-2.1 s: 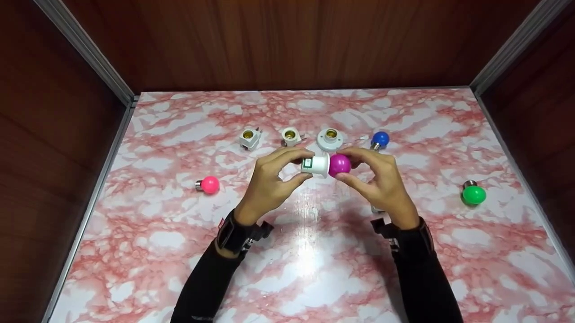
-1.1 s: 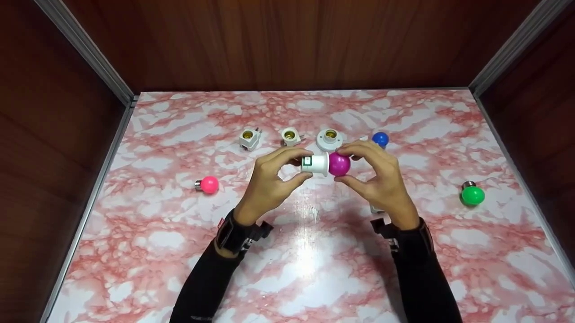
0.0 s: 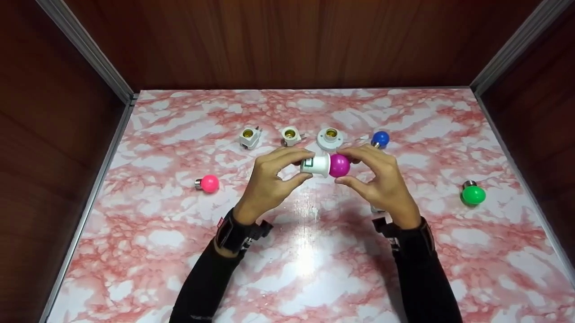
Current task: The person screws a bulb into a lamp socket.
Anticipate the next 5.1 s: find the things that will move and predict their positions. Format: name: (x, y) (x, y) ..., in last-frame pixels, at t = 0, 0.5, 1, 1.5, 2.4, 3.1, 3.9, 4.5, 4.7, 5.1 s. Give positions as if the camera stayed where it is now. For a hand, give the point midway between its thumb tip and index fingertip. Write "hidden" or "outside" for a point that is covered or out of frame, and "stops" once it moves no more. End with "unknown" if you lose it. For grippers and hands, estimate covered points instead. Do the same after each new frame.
magenta bulb: (340, 165) (340, 164) (339, 160) (341, 159) (335, 174) (331, 174) (346, 193) (353, 197) stops
white round socket with green switch: (315, 164) (315, 164) (315, 161) (318, 163) (320, 180) (321, 182) (338, 200) (347, 206) stops
left hand: (318, 162) (318, 162) (316, 160) (319, 163) (328, 179) (329, 182) (346, 197) (354, 201) stops
right hand: (341, 163) (342, 162) (345, 157) (348, 156) (337, 171) (355, 162) (475, 172) (478, 185) (476, 186) (473, 187)

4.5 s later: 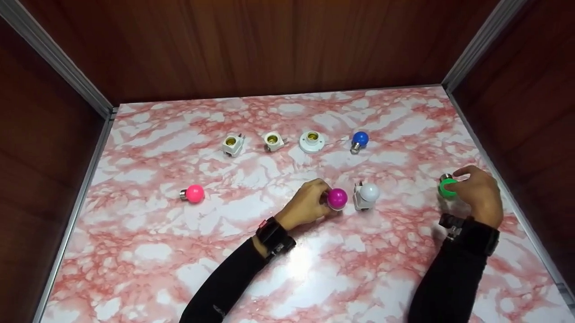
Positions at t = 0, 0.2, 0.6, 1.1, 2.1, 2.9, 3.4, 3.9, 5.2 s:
green bulb: (447, 187) (447, 186) (445, 185) (440, 183) (433, 176) (407, 158) (381, 147) (346, 146) (324, 159)
white square socket with red switch: (233, 145) (233, 145) (233, 145) (233, 145) (235, 142) (236, 147) (255, 145) (275, 151) (298, 159)
left hand: (338, 201) (338, 202) (339, 201) (327, 192) (240, 137) (241, 145) (261, 142) (285, 145) (302, 153)
right hand: (453, 178) (451, 178) (449, 179) (443, 176) (435, 169) (411, 152) (384, 140) (360, 143) (335, 160)

